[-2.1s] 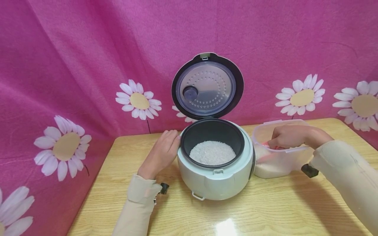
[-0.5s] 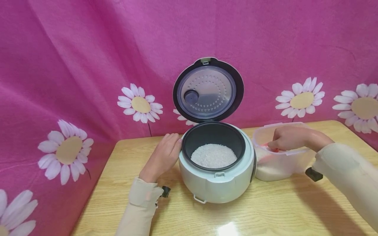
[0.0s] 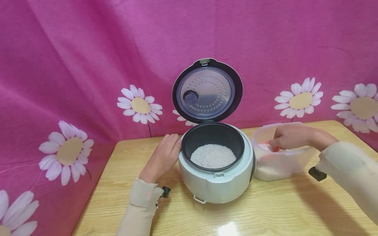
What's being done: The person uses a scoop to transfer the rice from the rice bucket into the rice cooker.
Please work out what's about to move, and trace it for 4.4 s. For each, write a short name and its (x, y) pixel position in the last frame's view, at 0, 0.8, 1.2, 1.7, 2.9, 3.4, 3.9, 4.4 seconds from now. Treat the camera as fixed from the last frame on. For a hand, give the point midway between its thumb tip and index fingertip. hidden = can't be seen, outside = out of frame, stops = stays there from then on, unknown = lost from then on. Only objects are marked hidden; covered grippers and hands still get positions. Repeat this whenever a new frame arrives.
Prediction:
pink plastic rice scoop: (268, 148) (269, 145) (269, 143) (269, 142) (275, 136) (277, 135) (275, 130) (264, 127)
right hand: (273, 145) (275, 143) (277, 142) (280, 140) (286, 136) (289, 134) (288, 130) (279, 129)

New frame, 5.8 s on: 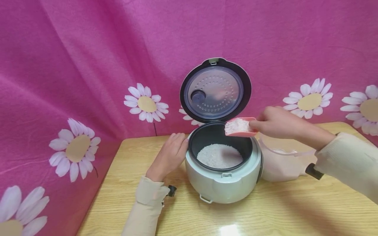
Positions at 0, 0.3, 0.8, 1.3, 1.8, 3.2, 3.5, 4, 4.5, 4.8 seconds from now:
pink plastic rice scoop: (240, 127) (235, 128) (234, 127) (235, 126) (233, 126) (233, 128) (233, 129) (233, 129) (244, 123) (262, 117)
right hand: (256, 130) (251, 129) (250, 128) (251, 128) (248, 127) (247, 133) (247, 133) (247, 130) (261, 126) (280, 120)

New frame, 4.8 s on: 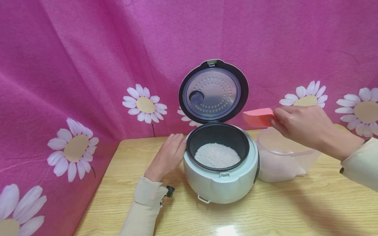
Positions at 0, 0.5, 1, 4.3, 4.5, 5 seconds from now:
pink plastic rice scoop: (259, 118) (281, 120) (289, 130) (280, 158) (279, 158) (275, 158)
right hand: (276, 120) (298, 123) (306, 130) (281, 151) (280, 153) (279, 153)

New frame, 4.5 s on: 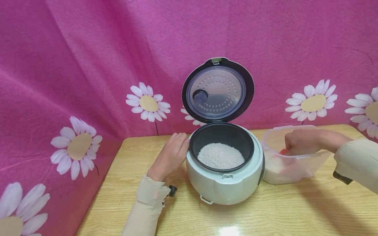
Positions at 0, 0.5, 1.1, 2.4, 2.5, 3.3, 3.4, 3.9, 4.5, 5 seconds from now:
pink plastic rice scoop: (285, 159) (280, 159) (277, 157) (276, 155) (276, 155) (276, 155) (276, 155) (276, 152) (277, 149) (279, 147)

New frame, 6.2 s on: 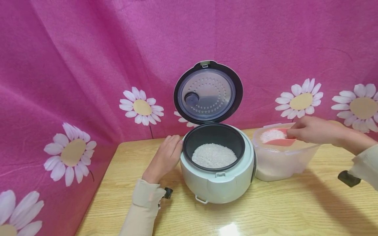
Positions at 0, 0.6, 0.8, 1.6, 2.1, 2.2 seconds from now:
pink plastic rice scoop: (278, 137) (280, 135) (279, 132) (254, 127) (244, 126) (243, 126)
right hand: (285, 136) (293, 136) (291, 134) (269, 129) (260, 126) (259, 125)

